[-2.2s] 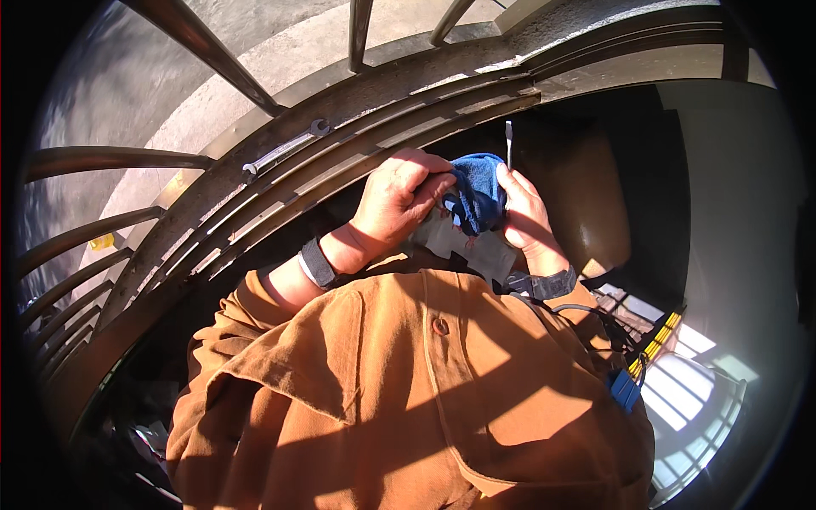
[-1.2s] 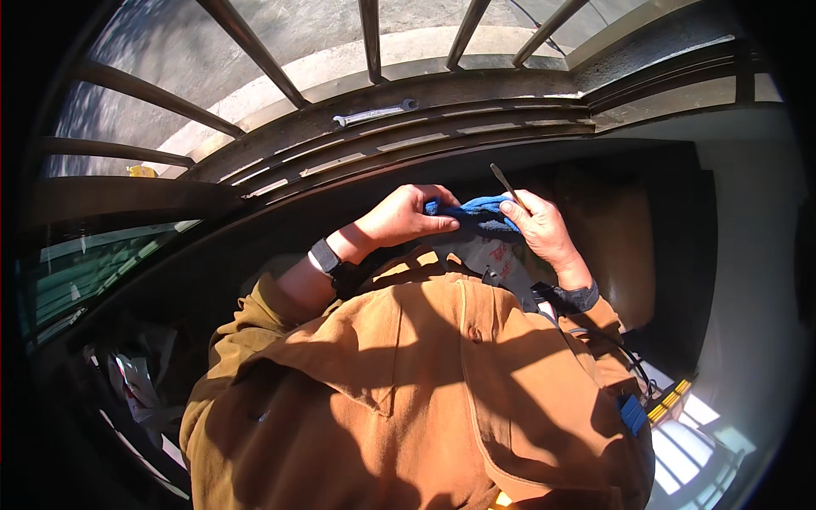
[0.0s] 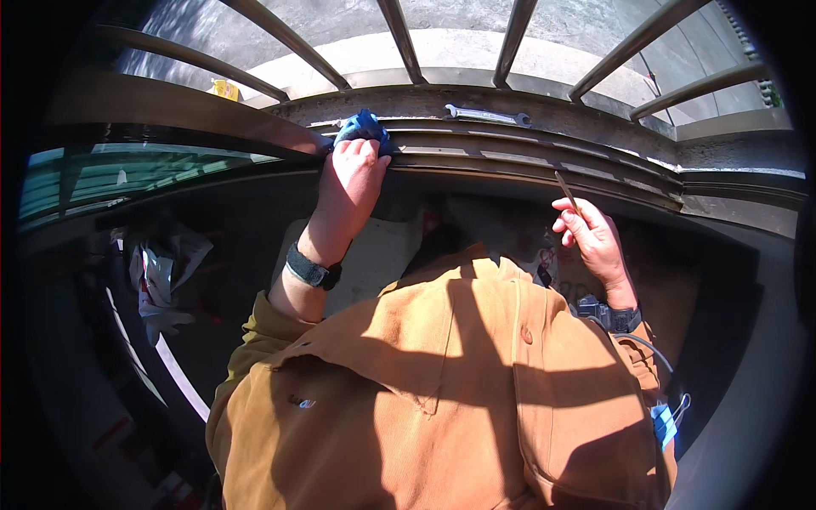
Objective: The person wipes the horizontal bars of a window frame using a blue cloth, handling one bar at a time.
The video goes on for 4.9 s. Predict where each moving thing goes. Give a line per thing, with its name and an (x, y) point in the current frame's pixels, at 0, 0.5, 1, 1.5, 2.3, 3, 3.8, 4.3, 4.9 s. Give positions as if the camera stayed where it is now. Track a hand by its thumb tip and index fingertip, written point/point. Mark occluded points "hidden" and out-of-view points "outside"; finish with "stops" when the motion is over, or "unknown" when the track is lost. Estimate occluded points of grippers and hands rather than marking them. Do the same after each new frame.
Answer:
blue cloth: (363, 130) (589, 157) (323, 197) (332, 159) (350, 144) (417, 141) (362, 164) (372, 152) (370, 153)
flathead screwdriver: (570, 198) (636, 235) hidden hidden (625, 200) (643, 217) hidden hidden hidden
left hand: (383, 153)/(374, 150) (618, 165)/(613, 163) (318, 203)/(302, 188) (372, 165)/(359, 171) (369, 174)/(371, 160) (434, 171)/(445, 160) (362, 174)/(361, 157) (387, 163)/(383, 157) (371, 158)/(372, 153)
right hand: (565, 215)/(556, 207) (625, 250)/(616, 241) (640, 231)/(631, 221) (616, 216)/(608, 210) (614, 212)/(607, 204) (631, 228)/(625, 218) (639, 219)/(638, 208) (625, 224)/(619, 216) (633, 218)/(629, 209)

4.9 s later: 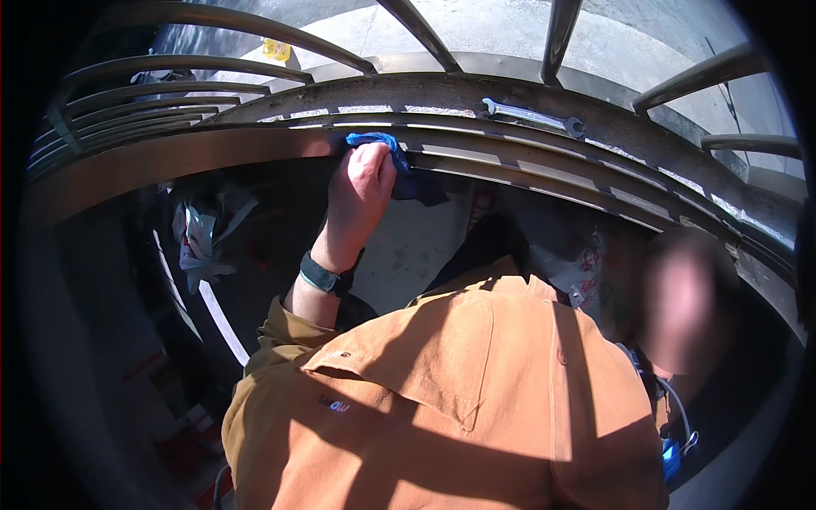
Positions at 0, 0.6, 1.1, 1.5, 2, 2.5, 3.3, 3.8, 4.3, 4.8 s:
blue cloth: (389, 153) (599, 185) (413, 151) (588, 175) (741, 276) (629, 217) (725, 219) (640, 309) (615, 260) (644, 274)
flathead screwdriver: hidden hidden hidden hidden (696, 382) (700, 375) (656, 417) (626, 353) (607, 294) (599, 287)
left hand: (390, 158)/(391, 152) (615, 226)/(621, 219) (427, 165)/(429, 159) (603, 217)/(610, 201) (740, 265)/(740, 254) (632, 210)/(635, 195) (736, 261)/(733, 249) (663, 266)/(664, 276) (647, 240)/(651, 244) (696, 266)/(698, 247)
right hand: (676, 266)/(675, 253) (691, 290)/(691, 275) (688, 295)/(687, 280) (694, 334)/(695, 322) (683, 383)/(685, 371) (688, 375)/(690, 365) (644, 415)/(648, 406) (626, 370)/(624, 355) (602, 314)/(606, 305) (598, 305)/(600, 298)

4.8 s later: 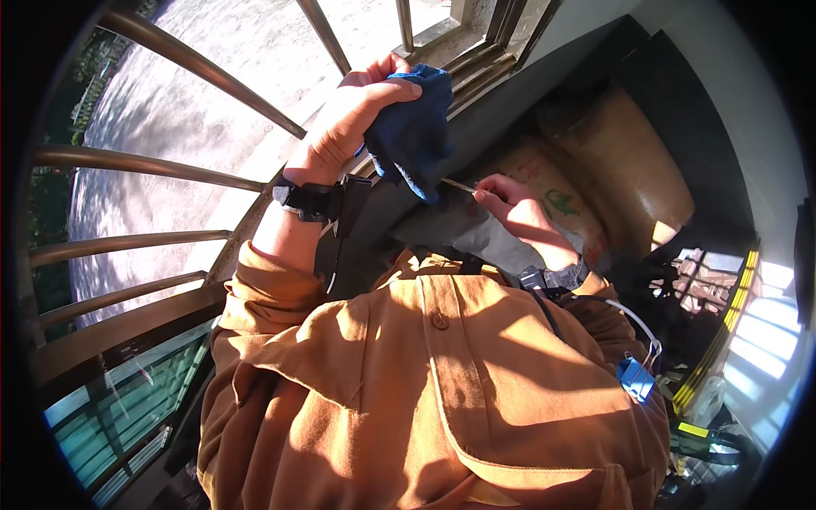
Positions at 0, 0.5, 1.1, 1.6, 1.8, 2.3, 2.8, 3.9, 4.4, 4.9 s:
blue cloth: (412, 130) (472, 163) (473, 175) (428, 161) (462, 159) (487, 152) (460, 163) (452, 156) (470, 174) (451, 175)
flathead screwdriver: (465, 187) hidden hidden (475, 156) hidden hidden hidden (470, 174) hidden hidden
left hand: (414, 86)/(410, 82) (470, 218)/(464, 213) (448, 118)/(437, 112) (455, 109)/(444, 104) (475, 155)/(472, 136) (476, 142)/(473, 116) (467, 124)/(454, 120) (466, 117)/(449, 123) (461, 138)/(468, 139) (466, 149)/(467, 151)
right hand: (478, 194)/(478, 192) (473, 156)/(462, 139) (494, 157)/(487, 148) (492, 166)/(488, 162) (481, 160)/(485, 137) (504, 153)/(490, 122) (493, 167)/(479, 143) (476, 178)/(467, 179) (492, 171)/(489, 177) (480, 167)/(473, 135)

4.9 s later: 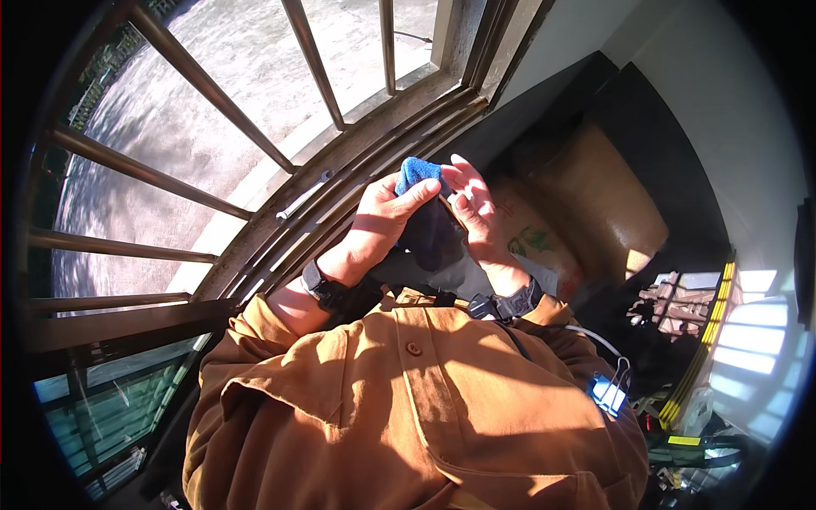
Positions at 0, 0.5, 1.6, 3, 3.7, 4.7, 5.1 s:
blue cloth: (426, 208) (402, 185) (435, 161) (460, 143) (452, 141) (516, 153) (475, 161)
left hand: (439, 183)/(441, 186) (411, 169)/(411, 179) (300, 242)/(301, 234) stops
right hand: (453, 200)/(447, 172) (417, 217)/(419, 184) (447, 149)/(455, 146) (461, 117)/(465, 123) (449, 116)/(453, 115) (520, 160)/(528, 144) (489, 158)/(492, 143)

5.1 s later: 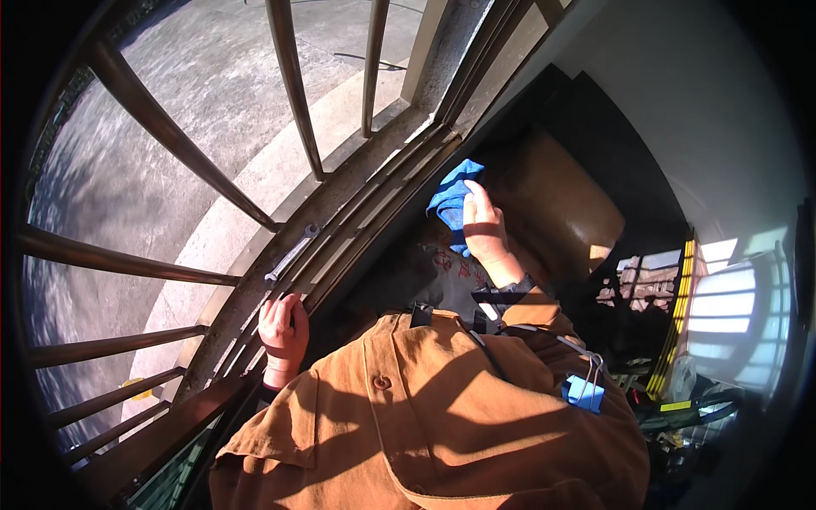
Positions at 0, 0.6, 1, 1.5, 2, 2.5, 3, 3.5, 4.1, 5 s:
blue cloth: (454, 200) (430, 174) (431, 157) (463, 158) (451, 201) (430, 198) (439, 163) (495, 212) (397, 272) (447, 228)
left hand: (295, 303)/(297, 299) (292, 308)/(295, 302) (292, 306)/(296, 299) (294, 303)/(297, 298) (298, 305)/(299, 298) (296, 311)/(297, 301) (296, 311)/(296, 301) (299, 309)/(299, 299) (296, 298)/(294, 287) (348, 236)/(349, 233)
right hand: (468, 196)/(468, 180) (445, 146)/(450, 150) (440, 154)/(451, 151) (473, 166)/(483, 146) (471, 194)/(467, 175) (422, 163)/(425, 164) (445, 152)/(452, 149) (504, 194)/(502, 187) (412, 259)/(404, 260) (460, 214)/(447, 213)

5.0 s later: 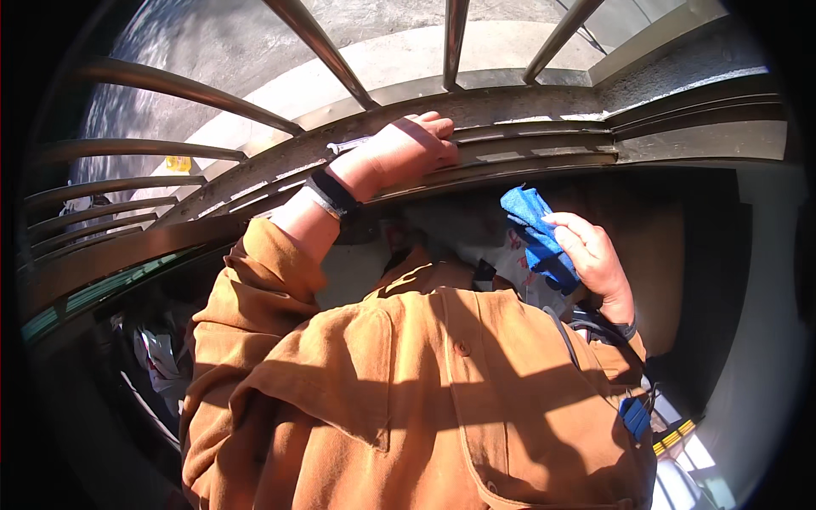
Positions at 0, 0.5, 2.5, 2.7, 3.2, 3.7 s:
blue cloth: (537, 235) (501, 237) (356, 463) (387, 475) (394, 439) (336, 460)
flathead screwdriver: hidden hidden (271, 402) (262, 373) (215, 345) hidden
left hand: (440, 162)/(443, 160) (304, 340)/(306, 342) (375, 485)/(370, 487) (399, 482)/(391, 480) (411, 461)/(413, 465) (347, 477)/(343, 473)
right hand: (560, 234)/(549, 221) (521, 226)/(510, 224) (272, 399)/(277, 400) (258, 376)/(262, 371) (205, 341)/(209, 338) (147, 360)/(139, 359)

